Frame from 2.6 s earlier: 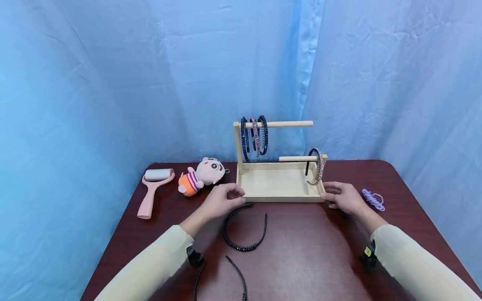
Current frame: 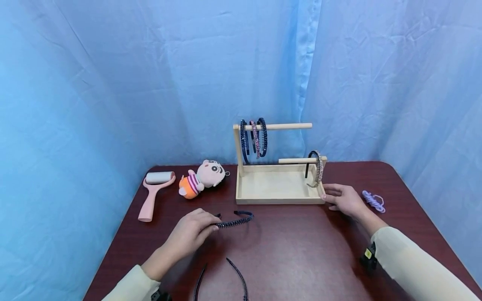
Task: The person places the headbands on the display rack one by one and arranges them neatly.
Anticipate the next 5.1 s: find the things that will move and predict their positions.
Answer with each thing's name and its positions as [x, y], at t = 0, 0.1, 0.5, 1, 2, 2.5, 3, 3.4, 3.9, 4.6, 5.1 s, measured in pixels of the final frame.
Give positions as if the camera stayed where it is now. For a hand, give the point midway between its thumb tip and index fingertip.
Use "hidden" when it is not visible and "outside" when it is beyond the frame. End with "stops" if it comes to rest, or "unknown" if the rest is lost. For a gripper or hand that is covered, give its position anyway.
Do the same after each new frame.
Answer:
black beaded headband: [234, 223] [233, 221] [234, 202] [247, 174] [283, 162] [300, 163] [308, 163] stops
left hand: [224, 224] [224, 222] [225, 217] [242, 202] [288, 176] [305, 174] [313, 174] [312, 171] [310, 172] [274, 183] [238, 213]

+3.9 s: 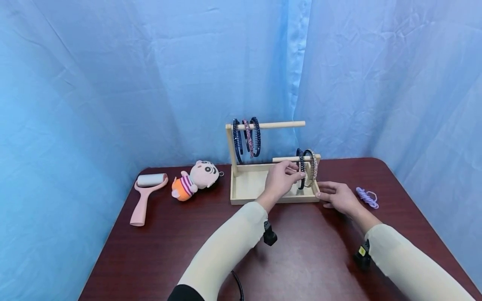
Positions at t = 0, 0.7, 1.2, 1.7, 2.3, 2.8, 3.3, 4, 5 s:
black beaded headband: [239, 288] [239, 288] [239, 288] [239, 288] outside outside [219, 298] [223, 278] [218, 220]
left hand: [304, 171] [268, 183] [233, 214] [216, 272] outside outside [215, 298] [220, 283] [217, 235]

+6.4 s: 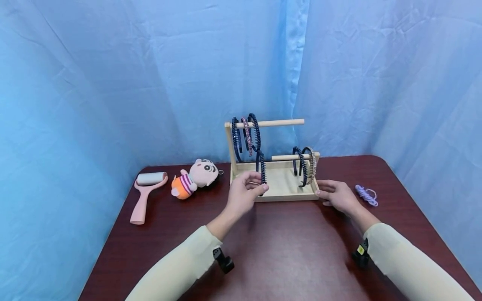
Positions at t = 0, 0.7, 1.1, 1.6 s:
black beaded headband: [262, 166] [284, 162] [289, 161] [292, 162]
left hand: [269, 181] [289, 173] [295, 173] [297, 173]

